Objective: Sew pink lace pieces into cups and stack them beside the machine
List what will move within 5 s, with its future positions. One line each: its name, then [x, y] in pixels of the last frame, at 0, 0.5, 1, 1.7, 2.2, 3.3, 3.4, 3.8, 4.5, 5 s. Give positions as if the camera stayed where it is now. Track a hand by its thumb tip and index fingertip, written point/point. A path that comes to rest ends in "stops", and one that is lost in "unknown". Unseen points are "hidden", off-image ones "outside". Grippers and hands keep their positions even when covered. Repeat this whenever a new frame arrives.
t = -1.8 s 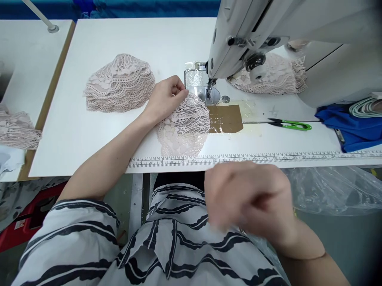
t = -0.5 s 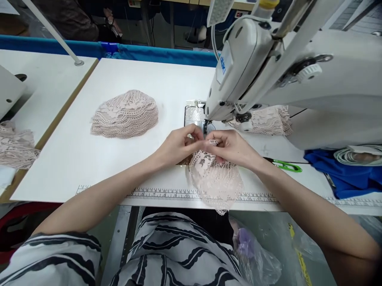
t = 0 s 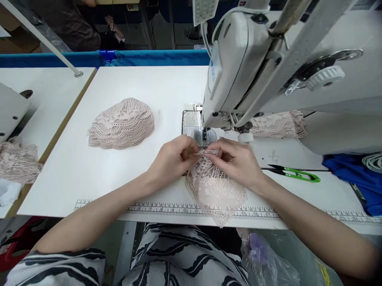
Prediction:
pink lace cup piece: [215, 184] [216, 188] [217, 189] [218, 188] [217, 187] [220, 171] [220, 170] [221, 168] [222, 165] [219, 155]
left hand: [198, 156]/[196, 154] [197, 152]/[196, 156] [199, 155]/[201, 158] [199, 156]/[205, 156] [201, 159]/[202, 159] [201, 156]/[207, 148] [201, 155]/[208, 147] [201, 154]/[209, 146] [201, 153]/[208, 144] [199, 156]/[209, 147]
right hand: [206, 154]/[205, 153] [208, 157]/[205, 154] [212, 156]/[205, 154] [214, 160]/[211, 168] [213, 154]/[209, 157] [212, 148]/[211, 138] [213, 147]/[212, 138] [215, 147]/[213, 139] [217, 144]/[213, 138] [218, 156]/[213, 153]

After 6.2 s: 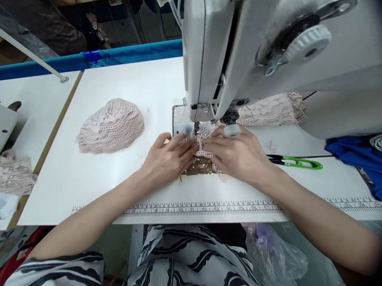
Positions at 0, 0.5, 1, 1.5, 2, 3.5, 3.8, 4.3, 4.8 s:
pink lace cup piece: [214, 146] [211, 144] [212, 143] [212, 142] [213, 142] [217, 149] [216, 151] [201, 153] [183, 141]
left hand: [194, 155]/[200, 145] [193, 152]/[200, 143] [194, 150]/[200, 139] [193, 153]/[200, 145] [193, 150]/[199, 141] [191, 145]/[197, 137] [198, 158]/[201, 145] [182, 144]/[184, 140] [184, 140]/[182, 124]
right hand: [215, 146]/[206, 148] [215, 145]/[207, 145] [214, 141]/[203, 136] [211, 144]/[204, 139] [209, 143]/[204, 138] [206, 136]/[203, 130] [210, 134]/[208, 131] [211, 136]/[210, 137] [205, 151]/[197, 147]

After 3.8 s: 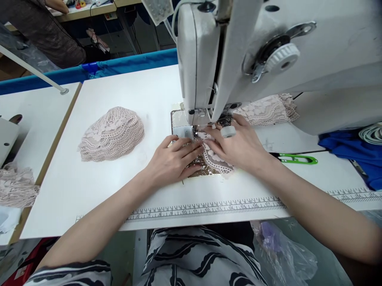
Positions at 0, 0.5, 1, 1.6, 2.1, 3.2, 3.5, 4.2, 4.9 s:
pink lace cup piece: [215, 153] [200, 155] [182, 144] [179, 139] [178, 138] [178, 140] [183, 133] [186, 134] [186, 133]
left hand: [198, 160]/[200, 147] [182, 147]/[184, 143] [183, 143]/[180, 128] [200, 160]/[199, 145] [201, 160]/[200, 144] [198, 157]/[196, 143] [187, 144]/[195, 139] [194, 138]/[194, 138] [192, 137]/[193, 139]
right hand: [208, 136]/[206, 133] [209, 138]/[208, 139] [205, 153]/[196, 149] [209, 150]/[201, 148] [214, 149]/[203, 145] [201, 143]/[197, 145] [201, 134]/[199, 134] stops

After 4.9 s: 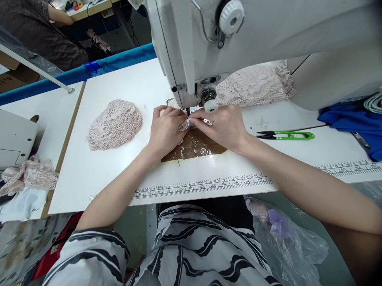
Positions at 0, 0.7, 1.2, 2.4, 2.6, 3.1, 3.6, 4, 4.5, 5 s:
pink lace cup piece: [180, 118] [170, 121] [169, 122] [167, 119] [167, 118] [164, 114] [164, 113] [164, 111] [164, 110] [163, 107]
left hand: [186, 122]/[188, 124] [187, 140]/[195, 131] [187, 140]/[195, 131] [184, 137]/[195, 130] [184, 138]/[196, 130] [184, 135]/[193, 128] [184, 138]/[191, 133] [184, 135]/[191, 128] [183, 135]/[190, 128] [184, 130]/[189, 123]
right hand: [192, 116]/[191, 118] [199, 133]/[197, 140] [201, 133]/[199, 140] [201, 130]/[196, 135] [200, 130]/[196, 134] [199, 129]/[195, 130] [203, 128]/[196, 131] [204, 126]/[194, 126] stops

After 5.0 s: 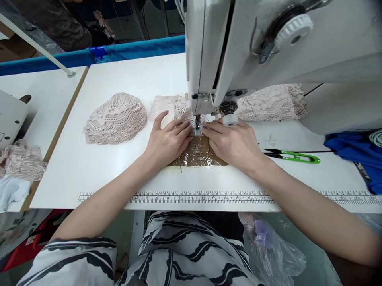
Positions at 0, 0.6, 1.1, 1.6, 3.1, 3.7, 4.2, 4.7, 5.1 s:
pink lace cup piece: [174, 110] [170, 112] [167, 151] [150, 183] [121, 118] [115, 117] stops
pink lace cup piece: hidden hidden hidden hidden hidden [274, 100] [267, 102] [194, 186] [186, 193]
left hand: [190, 136]/[197, 129] [173, 126]/[176, 128] [167, 185]/[165, 173] [103, 177]/[113, 171] [122, 101]/[131, 95] [184, 145]/[190, 140] [184, 146]/[189, 144] [190, 164]/[195, 162] [201, 174]/[204, 159]
right hand: [213, 132]/[203, 134] [206, 136]/[195, 131] [183, 165]/[178, 167] [138, 179]/[141, 173] [159, 137]/[145, 134] [249, 117]/[242, 117] [256, 112]/[246, 117] [213, 192]/[209, 190] [205, 198]/[199, 175]

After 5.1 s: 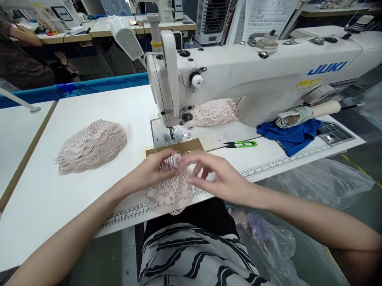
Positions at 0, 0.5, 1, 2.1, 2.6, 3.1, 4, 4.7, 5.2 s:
pink lace cup piece: [171, 187] [168, 175] [170, 169] [170, 169] [171, 168] [175, 171] [176, 162] [175, 160] [176, 159]
left hand: [182, 171]/[182, 160] [178, 158]/[176, 146] [171, 151]/[170, 148] [170, 153]/[171, 153] [172, 156]/[176, 154] [173, 155]/[170, 146] [172, 153]/[179, 146] [173, 152]/[178, 144] [173, 150]/[176, 143]
right hand: [186, 184]/[178, 169] [175, 156]/[182, 155] [180, 149]/[176, 147] [183, 150]/[178, 149] [186, 159]/[183, 164] [177, 144]/[176, 148] [182, 138]/[178, 134] [183, 145]/[178, 143] [184, 142]/[179, 140]

